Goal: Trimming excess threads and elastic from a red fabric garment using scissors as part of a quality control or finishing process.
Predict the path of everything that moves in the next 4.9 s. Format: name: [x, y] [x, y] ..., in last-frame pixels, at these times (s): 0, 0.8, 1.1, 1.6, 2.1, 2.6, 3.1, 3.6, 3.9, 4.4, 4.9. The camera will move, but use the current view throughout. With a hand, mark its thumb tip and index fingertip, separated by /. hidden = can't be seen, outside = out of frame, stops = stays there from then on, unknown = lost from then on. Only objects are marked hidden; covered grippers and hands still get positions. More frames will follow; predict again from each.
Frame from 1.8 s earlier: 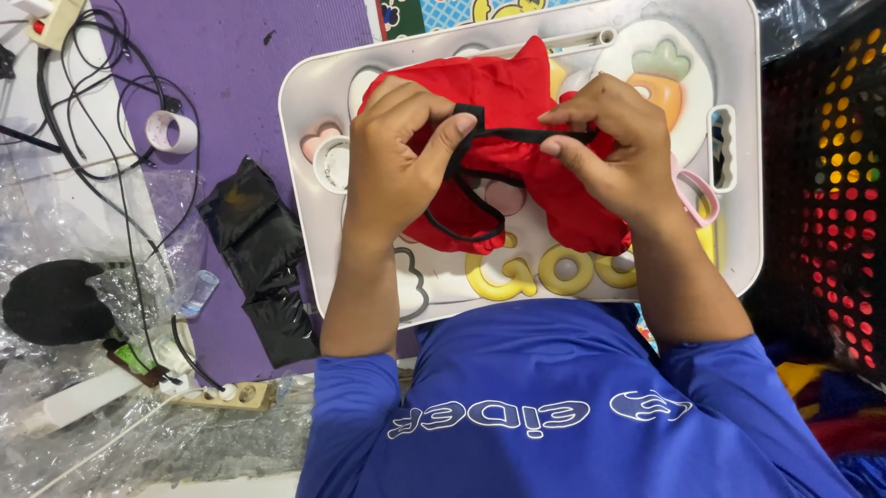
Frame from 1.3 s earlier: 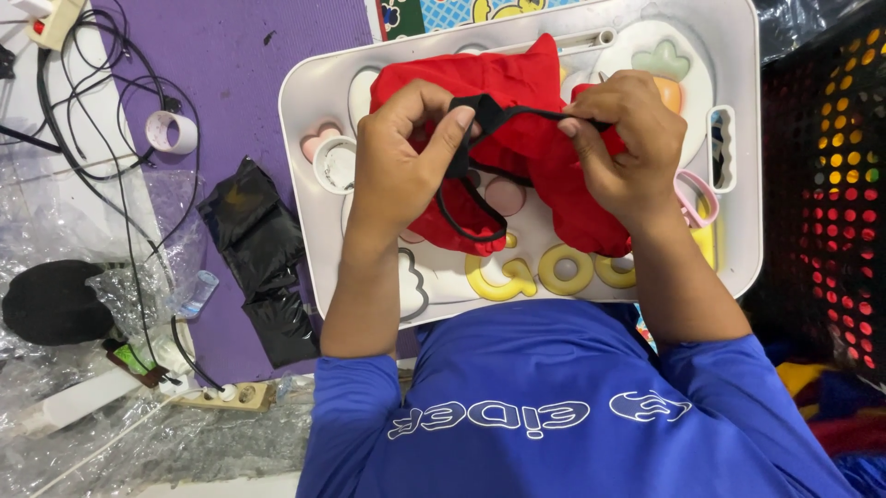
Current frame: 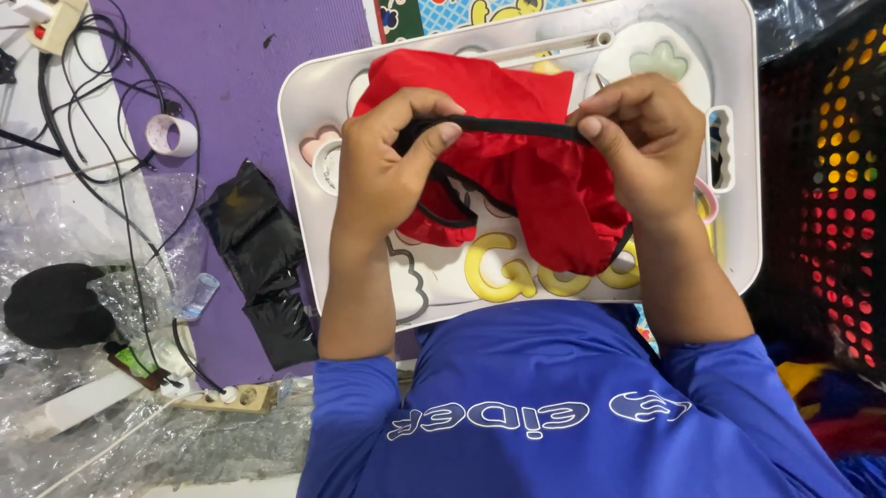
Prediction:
red garment with black trim: [509, 149] [519, 164] [516, 164] [511, 168] [521, 172] [530, 161] [536, 159] [540, 155] [544, 153] [546, 150] [541, 159]
left hand: [453, 125]/[456, 116] [454, 124]/[463, 125] [458, 133]/[471, 131] [491, 149]/[503, 145] [512, 158]/[514, 161] [516, 165]/[510, 158] [536, 178]/[527, 159] [548, 178]/[548, 169] [541, 173]/[544, 182] [553, 185]/[549, 166] [541, 167]/[528, 153]
right hand: [580, 117]/[588, 111] [577, 125]/[567, 120] [567, 130]/[557, 119] [549, 158]/[546, 132] [540, 158]/[540, 153] [578, 144]/[568, 167] [593, 158]/[576, 177] [588, 155]/[575, 175] [586, 156]/[572, 175] [574, 162]/[576, 176] [525, 189]/[549, 181]

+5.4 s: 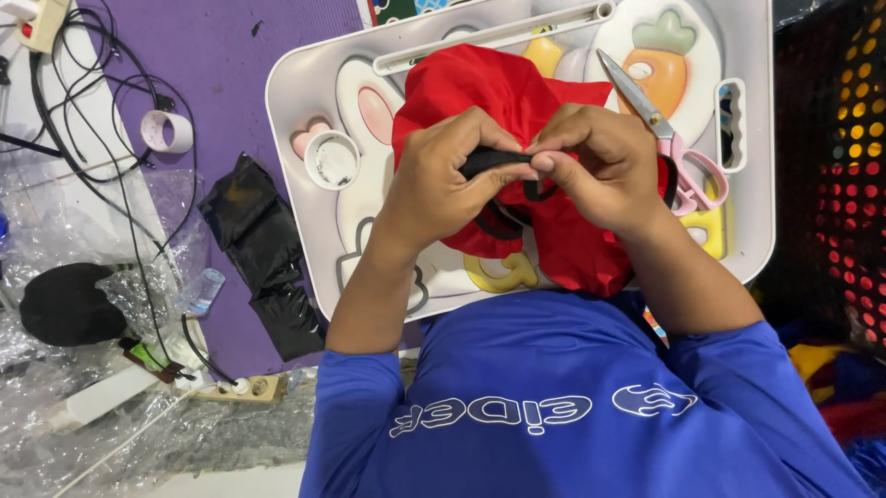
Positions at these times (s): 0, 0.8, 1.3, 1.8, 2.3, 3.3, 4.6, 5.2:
red garment with black trim: [526, 149] [530, 150] [532, 149] [535, 159] [507, 182] [496, 195] [488, 213] [484, 211]
pink-handled scissors: [664, 131] [664, 131] [664, 131] [664, 131] [664, 131] [674, 143] [513, 260] [535, 242]
left hand: [535, 167]/[516, 152] [538, 179]/[506, 156] [532, 166]/[506, 149] [496, 139]/[477, 129] [473, 131]/[451, 111] [479, 140]/[454, 120] [494, 145]/[473, 132] [491, 145]/[464, 132]
right hand: [539, 156]/[540, 154] [547, 139]/[542, 145] [552, 138]/[544, 136] [653, 75]/[692, 58] [692, 189]/[707, 171] [690, 199]/[682, 186] [568, 303]/[571, 265] [570, 281]/[581, 254]

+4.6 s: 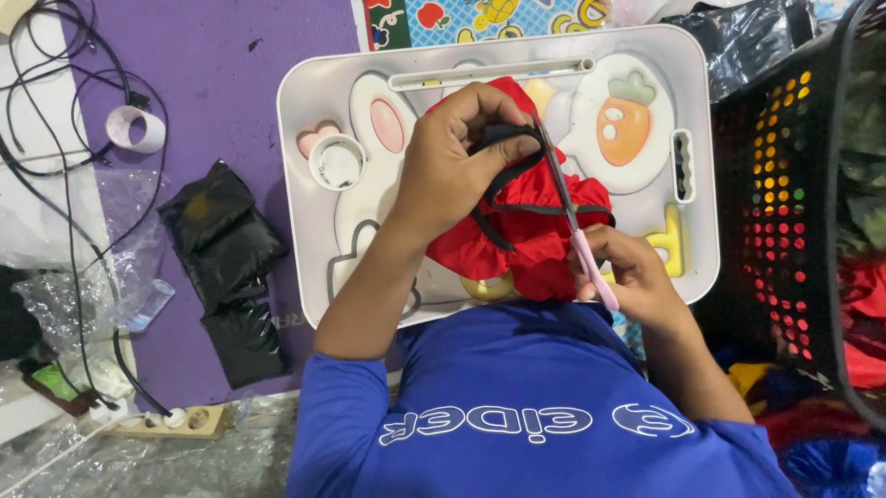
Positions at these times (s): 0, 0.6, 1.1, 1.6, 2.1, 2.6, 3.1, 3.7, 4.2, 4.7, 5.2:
red garment with black trim: [523, 201] [520, 199] [525, 199] [524, 199] [518, 200] [516, 200] [522, 201] [517, 196] [531, 182] [542, 178] [525, 167]
pink-handled scissors: [572, 221] [575, 219] [573, 222] [575, 217] [582, 220] [584, 218] [577, 223] [647, 150] [654, 145] [700, 102] [700, 102]
left hand: [533, 142]/[519, 127] [531, 141]/[511, 127] [532, 142]/[514, 129] [532, 144]/[512, 130] [533, 156]/[512, 140] [532, 158]/[511, 141] [532, 145]/[514, 131] [498, 136]/[517, 103] [522, 148]/[528, 76] [545, 158]/[524, 90] [491, 131]/[513, 92]
right hand: [576, 297]/[574, 266] [571, 283]/[579, 260] [576, 296]/[579, 270] [570, 286]/[574, 261] [587, 294]/[593, 271] [595, 281]/[596, 272] [583, 290]/[590, 273] [671, 175]/[688, 198] [660, 163]/[696, 173] [625, 148]/[657, 113] [573, 108]/[550, 97]

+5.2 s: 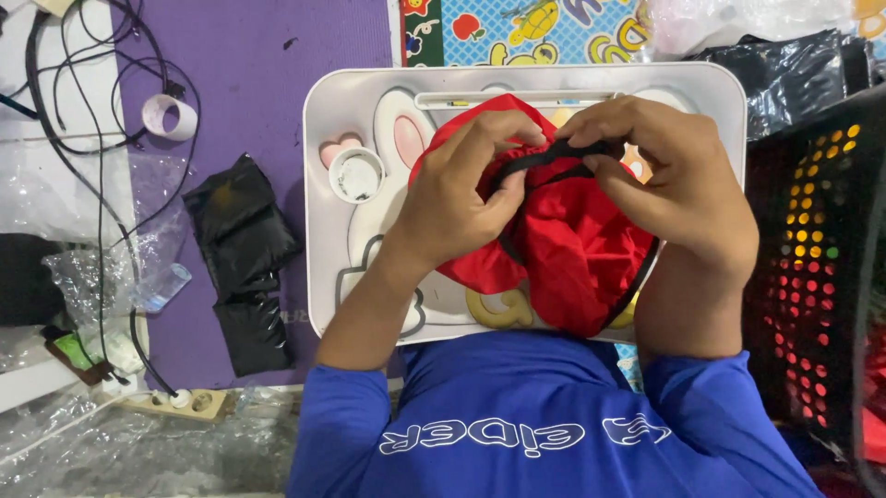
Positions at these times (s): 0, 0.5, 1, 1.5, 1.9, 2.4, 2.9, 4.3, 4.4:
red garment with black trim: [543, 210] [564, 198] [566, 202] [565, 205] [566, 213] [558, 210] [552, 203] [554, 222] [556, 225]
left hand: [512, 169]/[538, 136] [524, 161]/[532, 154] [535, 167]/[526, 156] [546, 172]/[553, 151] [555, 183]/[557, 134] [548, 165]/[533, 151] [560, 186]/[543, 167] [560, 181]/[551, 174] [562, 184]/[554, 177]
right hand: [599, 155]/[576, 144] [606, 124]/[574, 125] [560, 153]/[567, 147] [559, 151]/[575, 152] [552, 171]/[557, 172] [574, 146]/[579, 138] [564, 155]/[565, 167] [689, 230]/[708, 216] [684, 247]/[703, 232]

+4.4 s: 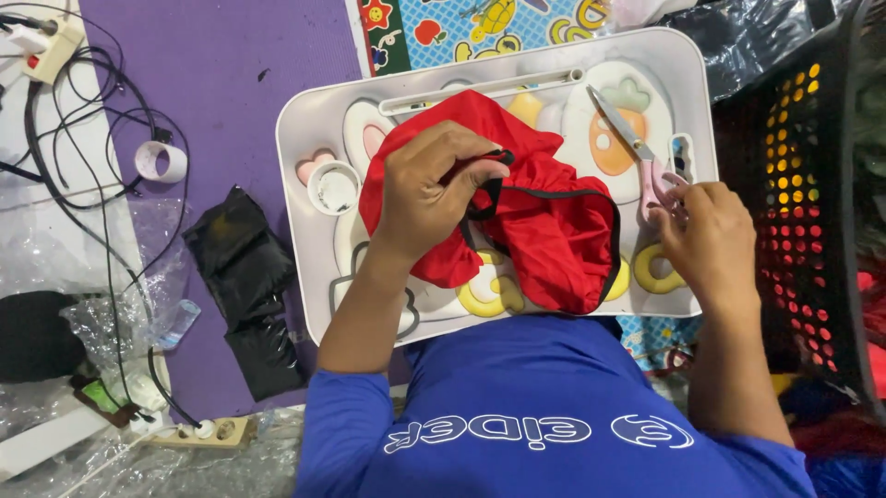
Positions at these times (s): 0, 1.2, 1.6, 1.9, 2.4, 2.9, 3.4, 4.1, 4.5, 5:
pink-handled scissors: [644, 152] [597, 218] [602, 222] [582, 225] [581, 231] [608, 223] [582, 237] [588, 232] [582, 237] [582, 237]
left hand: [505, 166]/[497, 160] [509, 175]/[503, 141] [511, 184]/[504, 163] [517, 190]/[513, 179] [517, 190]/[512, 183] [517, 192]/[509, 182] [526, 189]/[517, 184] [521, 190]/[515, 185] stops
right hand: [661, 213]/[676, 195] [591, 285]/[601, 249] [591, 303]/[605, 244] [576, 303]/[592, 254] [579, 300]/[591, 261] [593, 305]/[597, 257] [581, 320]/[591, 272] [583, 310]/[587, 275] [582, 324]/[590, 280] [579, 303]/[589, 272]

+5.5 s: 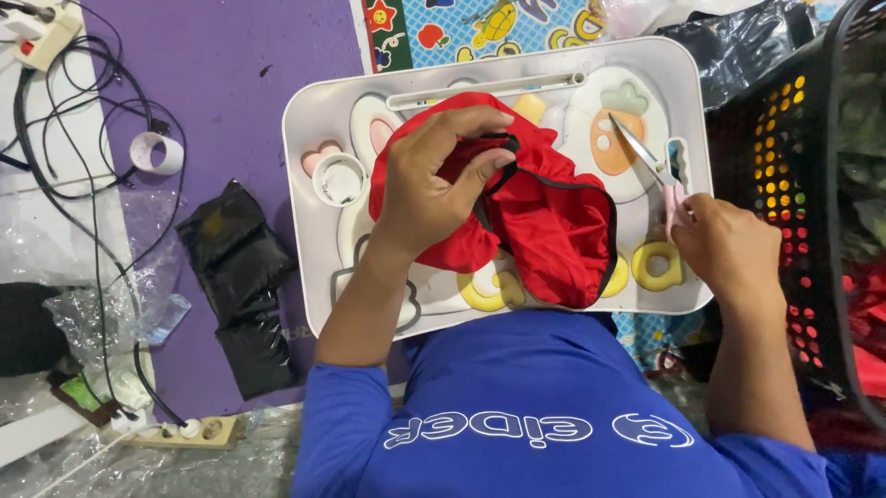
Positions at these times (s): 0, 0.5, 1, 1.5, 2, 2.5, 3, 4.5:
red garment with black trim: [509, 201] [505, 199] [515, 193] [517, 157] [520, 162] [552, 164] [532, 138] [540, 142]
pink-handled scissors: [662, 174] [660, 178] [675, 186] stops
left hand: [509, 150]/[508, 124] [478, 130]/[494, 124] [509, 145]/[509, 128] [418, 110]/[431, 109] [490, 113]/[492, 123] [498, 112]/[509, 113] [406, 71]/[399, 89] [451, 113]/[455, 104]
right hand: [678, 212]/[700, 228] [680, 222]/[695, 219] [608, 169]/[628, 153] [531, 99]/[538, 82] [546, 96]/[531, 79] [592, 80]/[589, 73] [541, 76]/[553, 77] [515, 91]/[533, 84]

